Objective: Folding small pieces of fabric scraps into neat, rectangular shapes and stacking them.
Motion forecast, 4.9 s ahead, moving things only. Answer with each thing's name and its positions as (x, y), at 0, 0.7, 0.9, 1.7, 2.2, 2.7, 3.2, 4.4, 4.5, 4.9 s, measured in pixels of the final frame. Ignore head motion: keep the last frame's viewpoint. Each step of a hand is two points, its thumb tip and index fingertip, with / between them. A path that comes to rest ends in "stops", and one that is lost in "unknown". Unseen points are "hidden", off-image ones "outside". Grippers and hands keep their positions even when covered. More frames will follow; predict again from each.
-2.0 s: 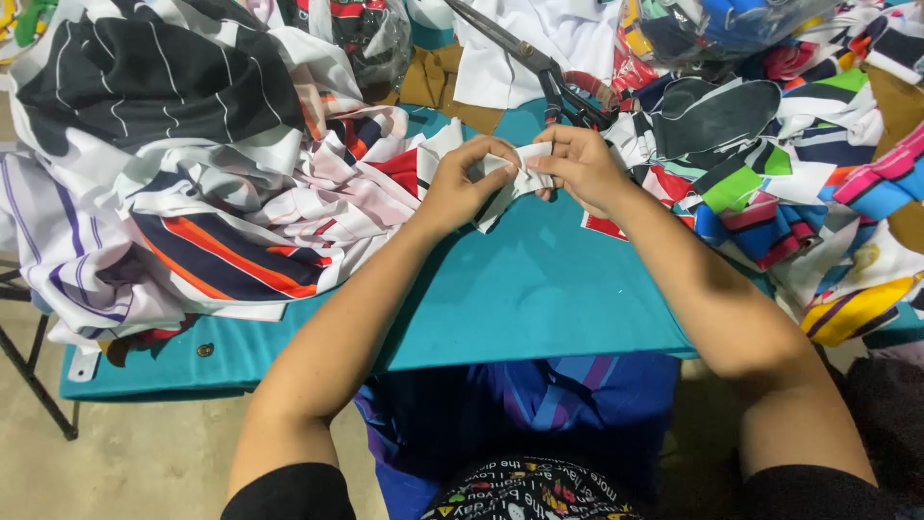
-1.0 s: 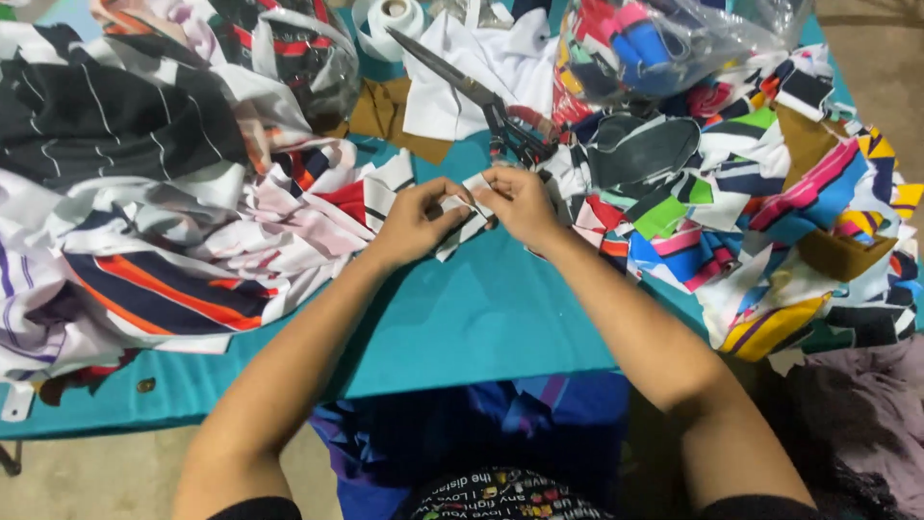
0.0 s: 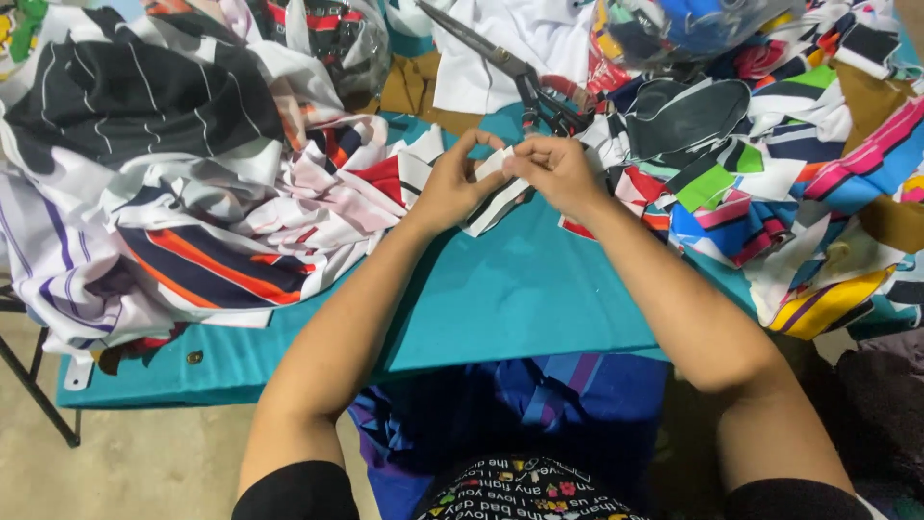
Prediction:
white fabric strip with black stripe: (497, 192) (527, 144) (526, 145) (417, 135) (444, 162) (484, 170) (495, 189) (501, 183) (501, 180) (502, 173)
left hand: (504, 175)/(502, 149) (500, 174)/(491, 173) (455, 192)/(449, 211) (229, 170)/(224, 150) (240, 163)/(241, 120) (316, 181)/(336, 169) (359, 181)/(375, 176) (362, 190)/(351, 162) (366, 196)/(357, 168) (361, 188)/(358, 171)
right hand: (509, 158)/(509, 156) (600, 91)/(592, 96) (627, 78)/(617, 83) (589, 104)/(583, 112) (640, 152)/(635, 158) (652, 145)/(647, 144) (636, 157)/(622, 153) (640, 149)/(644, 125) (640, 149)/(646, 122) (652, 140)/(652, 134)

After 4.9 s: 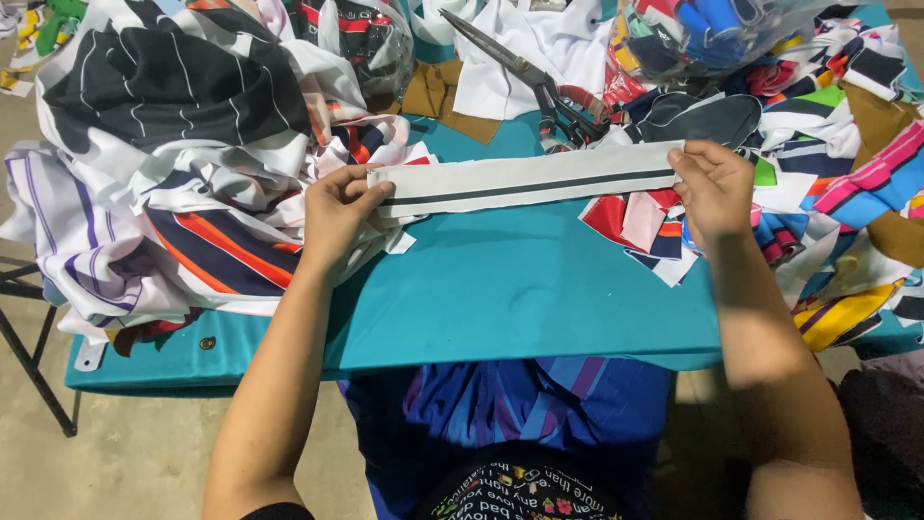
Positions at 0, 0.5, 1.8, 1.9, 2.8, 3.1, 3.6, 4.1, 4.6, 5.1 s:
white fabric strip with black stripe: (525, 178) (530, 176) (565, 219) (554, 222) (619, 212) (592, 218) (513, 233) (482, 242) (512, 233) (513, 232)
left hand: (390, 184)/(386, 168) (388, 186)/(381, 167) (436, 246)/(421, 239) (422, 243)/(410, 229) (499, 275)/(513, 257) (459, 250)/(468, 243) (446, 244)/(448, 236) (438, 247)/(449, 226) (456, 234)/(456, 214) (464, 268)/(465, 229)
right hand: (671, 152)/(671, 147) (680, 147)/(680, 144) (696, 162)/(701, 159) (684, 170)/(690, 166) (728, 165)/(733, 162) (695, 158)/(699, 150) (511, 203)/(515, 194) (475, 232)/(468, 227) (582, 152)/(550, 134) (544, 181)/(550, 185)

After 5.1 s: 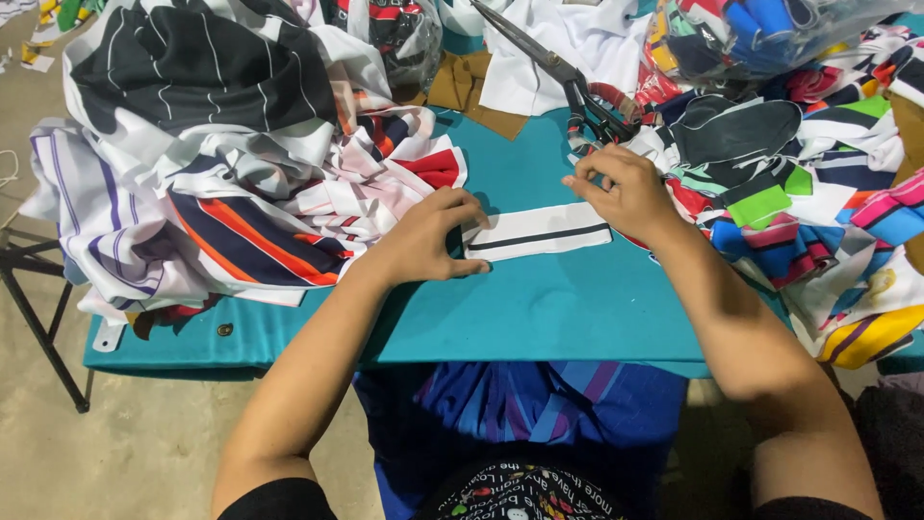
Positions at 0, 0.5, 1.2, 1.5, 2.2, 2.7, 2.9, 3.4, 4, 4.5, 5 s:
white fabric strip with black stripe: (537, 231) (538, 234) (539, 234) (539, 234) (540, 235) (543, 228) (544, 229) (546, 229) (559, 215) (563, 211) (536, 222)
left hand: (486, 265)/(488, 225) (486, 240)/(485, 218) (480, 236)/(482, 222) (480, 235)/(483, 223) (480, 234)/(482, 223) (486, 241)/(485, 223) (485, 243)/(485, 226) (486, 248)/(487, 230) (564, 215)/(566, 203) (529, 238)/(524, 235) (506, 221)/(510, 216)
right hand: (570, 179)/(577, 184) (579, 197)/(586, 195) (597, 204)/(588, 188) (593, 198)/(605, 201) (595, 218)/(589, 191) (603, 189)/(595, 186) (598, 200)/(589, 175) (597, 207)/(595, 194) (601, 179)/(597, 169) (609, 172)/(608, 163) (564, 188)/(559, 180)

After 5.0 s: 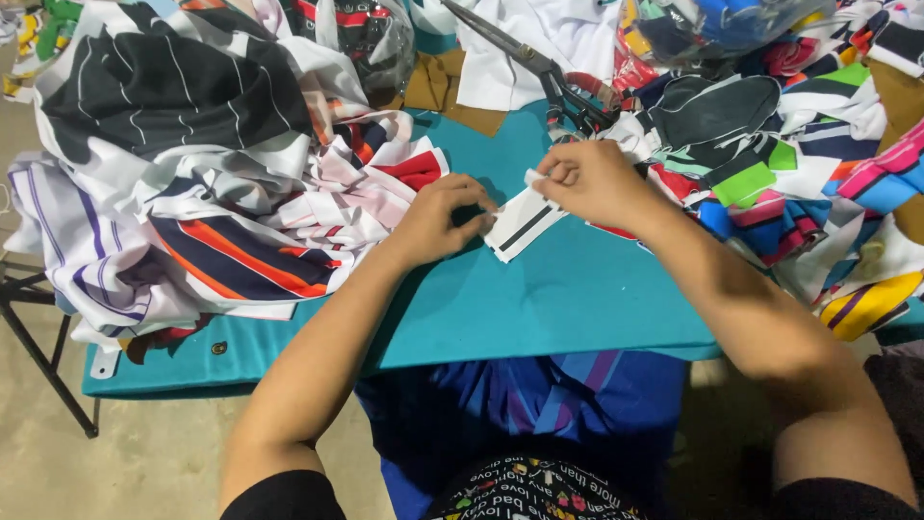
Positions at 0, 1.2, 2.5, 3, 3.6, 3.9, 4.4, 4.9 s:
white fabric strip with black stripe: (523, 218) (498, 227) (495, 183) (494, 182) (496, 189) (494, 211) (492, 212) (492, 199)
left hand: (492, 219)/(496, 214) (506, 237)/(512, 186) (483, 194)/(480, 170) (473, 191)/(471, 172) (477, 173)/(479, 165) (484, 188)/(495, 179) (486, 185)/(489, 157) (486, 196)/(485, 186)
right hand: (547, 182)/(543, 174) (499, 214)/(507, 213) (507, 182)/(507, 180) (506, 178)/(499, 178) (503, 196)/(503, 194) (497, 196)/(498, 197) (498, 192)/(493, 191) (498, 186)/(491, 172)

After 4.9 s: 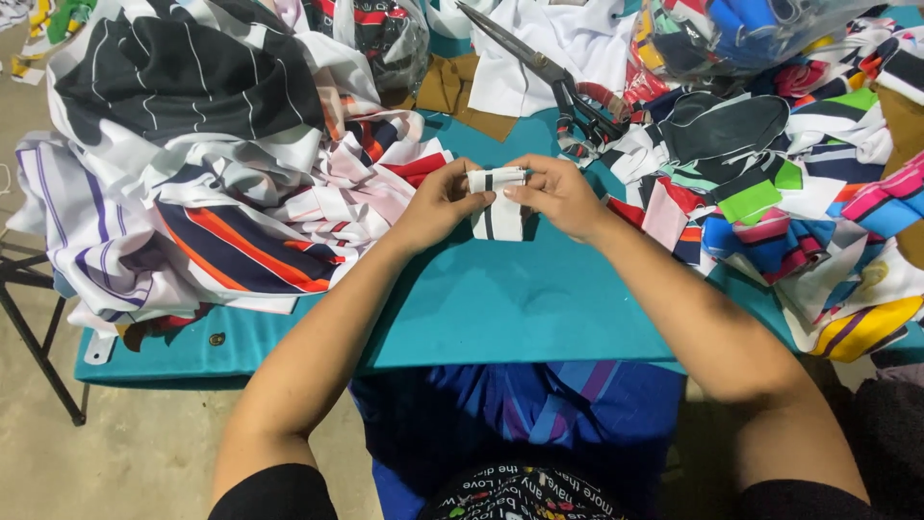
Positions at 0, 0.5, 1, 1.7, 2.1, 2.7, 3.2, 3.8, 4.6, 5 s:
white fabric strip with black stripe: (498, 202) (498, 196) (502, 193) (498, 198) (498, 200) (492, 188) (497, 190) (496, 191) (514, 184) (511, 201)
left hand: (492, 198)/(492, 188) (484, 197)/(491, 183) (495, 210)/(499, 185) (495, 199)/(500, 188) (487, 199)/(490, 178) (497, 202)/(501, 184) (489, 190)/(494, 186) (486, 188)/(494, 174) (495, 198)/(497, 174) (490, 196)/(497, 165)
right hand: (505, 190)/(498, 175) (506, 191)/(495, 172) (502, 190)/(491, 165) (506, 186)/(491, 171) (510, 184)/(493, 175) (504, 201)/(493, 173) (516, 184)/(499, 179) (524, 183)/(493, 182) (511, 185)/(510, 180) (512, 198)/(512, 197)

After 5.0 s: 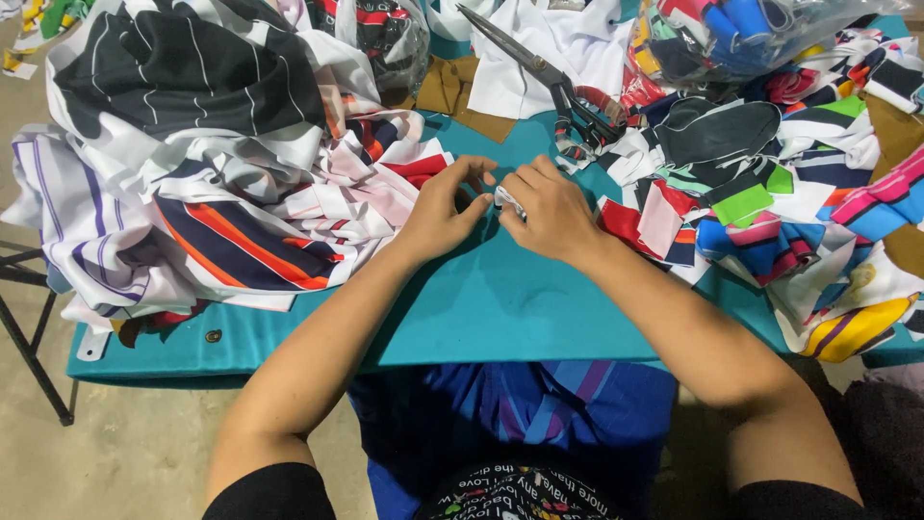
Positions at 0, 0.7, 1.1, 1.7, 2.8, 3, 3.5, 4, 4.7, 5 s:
white fabric strip with black stripe: (510, 202) (510, 193) (510, 200) (503, 198) (503, 193) (503, 197) (515, 199) (544, 147) hidden hidden
left hand: (489, 197)/(496, 167) (497, 205)/(503, 187) (506, 207)/(506, 174) (497, 197)/(497, 186) (495, 198)/(498, 188) (498, 203)/(499, 192) (509, 197)/(508, 193) (537, 141)/(540, 136) (543, 151)/(547, 147) (542, 158)/(550, 157)
right hand: (511, 200)/(511, 198) (513, 188)/(500, 182) (506, 203)/(497, 184) (505, 195)/(496, 175) (505, 193)/(503, 182) (506, 198)/(506, 189) (520, 183)/(522, 177) (555, 141)/(556, 137) (779, 13)/outside (724, 28)/(720, 54)

